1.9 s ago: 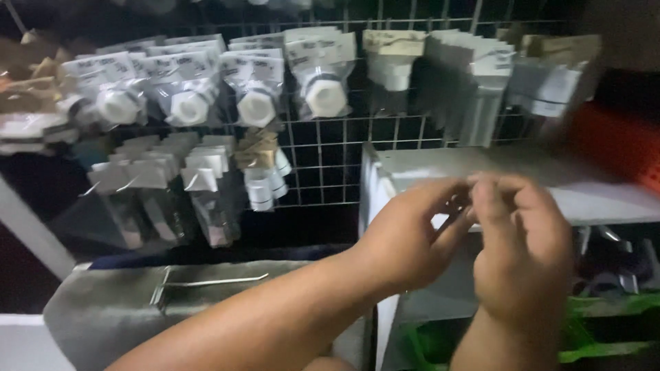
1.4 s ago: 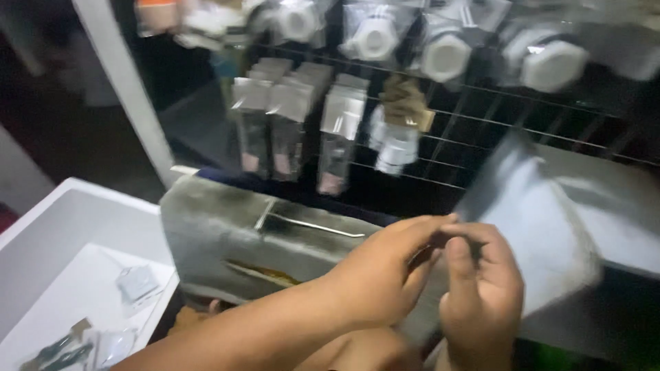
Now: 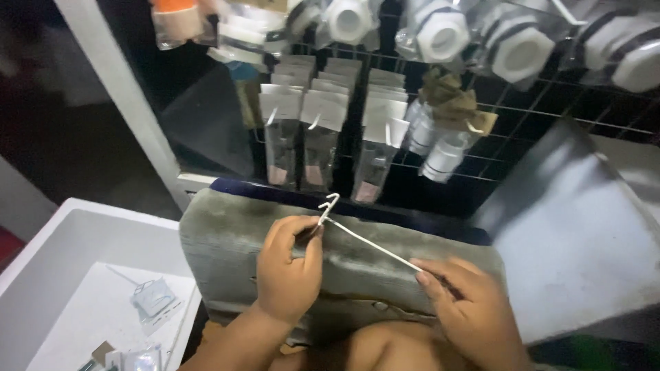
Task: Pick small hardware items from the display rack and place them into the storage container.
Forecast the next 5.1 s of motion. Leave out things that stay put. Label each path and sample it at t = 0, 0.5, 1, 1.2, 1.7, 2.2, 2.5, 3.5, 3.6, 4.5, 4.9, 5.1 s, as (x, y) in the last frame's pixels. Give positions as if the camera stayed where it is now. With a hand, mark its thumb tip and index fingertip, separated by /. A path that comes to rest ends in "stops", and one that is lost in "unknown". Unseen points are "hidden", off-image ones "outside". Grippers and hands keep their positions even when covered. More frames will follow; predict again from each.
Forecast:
white wire display hook: (369, 243) (555, 195) (546, 112) (534, 117) (534, 116) (533, 120) (538, 118) hidden hidden hidden hidden hidden
left hand: (313, 234)/(319, 223) (399, 274)/(403, 254) (395, 274)/(398, 257) (388, 278)/(391, 260) (374, 276)/(377, 258) (361, 274)/(364, 257) (355, 273)/(359, 257) (282, 271)/(286, 257) (264, 276)/(266, 257) (57, 337)/(62, 323) (5, 347)/(23, 336) (6, 346)/(23, 339)
right hand: (422, 276)/(411, 264) (581, 247)/(588, 234) (561, 136)/(545, 151) (554, 143)/(537, 162) (552, 138)/(561, 156) (550, 152)/(556, 168) (553, 143)/(560, 155) (367, 225)/(381, 217) (331, 241)/(341, 229) (137, 345)/(135, 331) outside/(125, 369) outside

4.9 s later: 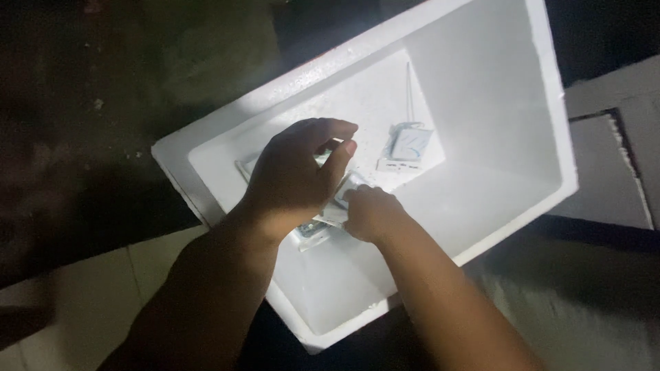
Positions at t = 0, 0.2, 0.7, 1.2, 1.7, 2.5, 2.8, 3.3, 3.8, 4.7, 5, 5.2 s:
bagged white switch with label: (345, 193) (363, 192) (383, 190) (409, 188) (425, 240) (405, 198) (417, 208) (411, 211) (410, 202) (439, 251) (497, 320) outside
bagged black part: (310, 231) (310, 231) (346, 212) (387, 191) (412, 225) hidden hidden hidden (329, 236) stops
left hand: (347, 140)/(354, 131) (348, 140)/(350, 130) (364, 168)/(369, 155) (372, 186)/(373, 167) (398, 248)/(427, 214) (399, 217)/(395, 187) (417, 235)/(417, 198) (402, 226)/(385, 185) (396, 211)/(377, 174) (450, 216)/(433, 198) (479, 278)/(466, 256) (532, 334)/(514, 314)
right hand: (350, 223)/(347, 200) (336, 229)/(335, 216) (349, 217)/(350, 213) (405, 188)/(404, 184) (438, 214)/(413, 208) (408, 241)/(435, 194) (429, 227)/(443, 190) (443, 214)/(429, 220) (447, 210)/(435, 217) (485, 255)/(467, 261) (541, 329)/(528, 319) outside

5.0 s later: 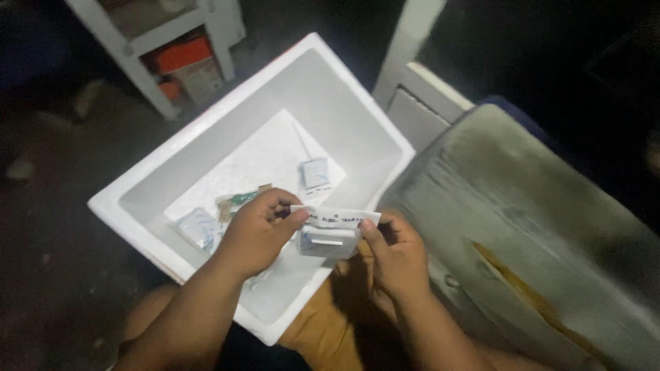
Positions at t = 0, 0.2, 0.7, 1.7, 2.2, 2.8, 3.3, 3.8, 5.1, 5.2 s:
bagged white switch with label: (330, 233) (368, 243) outside hidden hidden outside outside outside hidden hidden
left hand: (300, 210)/(299, 206) (330, 223)/(326, 220) (529, 296)/(520, 287) unknown
right hand: (354, 225)/(355, 227) (402, 239)/(397, 239) (613, 338)/(597, 336) unknown

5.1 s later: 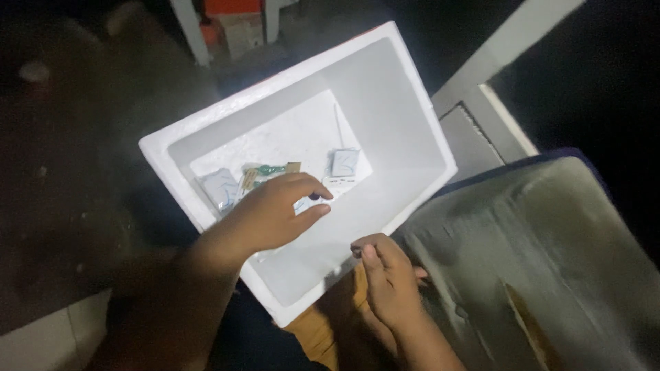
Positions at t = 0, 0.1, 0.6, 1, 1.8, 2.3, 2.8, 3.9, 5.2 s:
bagged white switch with label: (307, 204) (307, 201) (304, 188) (303, 182) (301, 193) (306, 192) (317, 172) (400, 245) outside
left hand: (326, 208)/(329, 198) (322, 198)/(326, 189) (291, 157)/(295, 149) (278, 176)/(282, 173) (270, 187)/(276, 180) (266, 193)/(272, 184) (289, 189)/(289, 176) (389, 217)/(377, 230) outside
right hand: (368, 248)/(353, 251) (352, 234)/(341, 243) (304, 192)/(310, 180) (305, 198)/(313, 174) (299, 214)/(306, 185) (306, 205)/(316, 196) (327, 180)/(338, 181) (428, 248)/(424, 236) outside

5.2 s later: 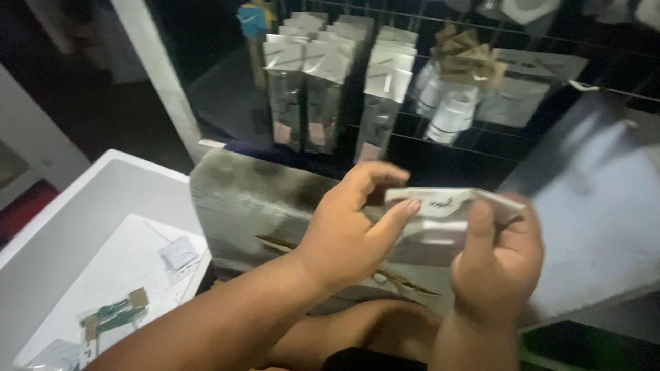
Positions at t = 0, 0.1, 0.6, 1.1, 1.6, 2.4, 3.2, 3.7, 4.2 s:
bagged white switch with label: (438, 224) (478, 203) (574, 127) (569, 121) (576, 120) (599, 116) (542, 92) (537, 101) (537, 101)
left hand: (412, 204)/(405, 179) (445, 196)/(441, 154) (548, 162)/(561, 95) (528, 155)/(555, 90) (537, 146)/(553, 86) (578, 92)/(582, 72) (499, 135)/(516, 123) (482, 170)/(507, 140) (450, 255)/(481, 217)
right hand: (484, 206)/(482, 206) (529, 191)/(535, 188) (638, 115)/(623, 120) (619, 108)/(612, 108) (626, 105)/(626, 95) (630, 99)/(629, 107) (576, 76)/(564, 92) (560, 102)/(577, 111) (498, 228)/(509, 213)

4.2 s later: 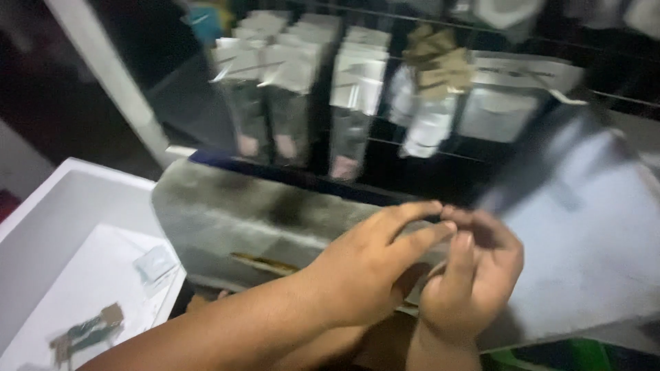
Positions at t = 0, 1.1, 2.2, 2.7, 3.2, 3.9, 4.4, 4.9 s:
bagged white switch with label: hidden (110, 360) (110, 360) hidden hidden (157, 313) (196, 311) (265, 295)
bagged green tool with brown tag: (91, 339) (91, 339) (91, 339) (110, 321) (128, 304) (169, 281) stops
left hand: (417, 267)/(446, 229) (90, 333)/(105, 320) (21, 344)/(36, 326) (23, 355)/(36, 336) (10, 324)/(23, 317) (36, 313)/(56, 304) (111, 306)/(128, 304) (203, 292)/(219, 288)
right hand: (466, 237)/(477, 220) (102, 339)/(111, 334) (85, 354)/(101, 342) (82, 346)/(99, 337) (92, 331)/(109, 326) (104, 302)/(105, 295) (166, 287)/(174, 284) (250, 271)/(251, 266)

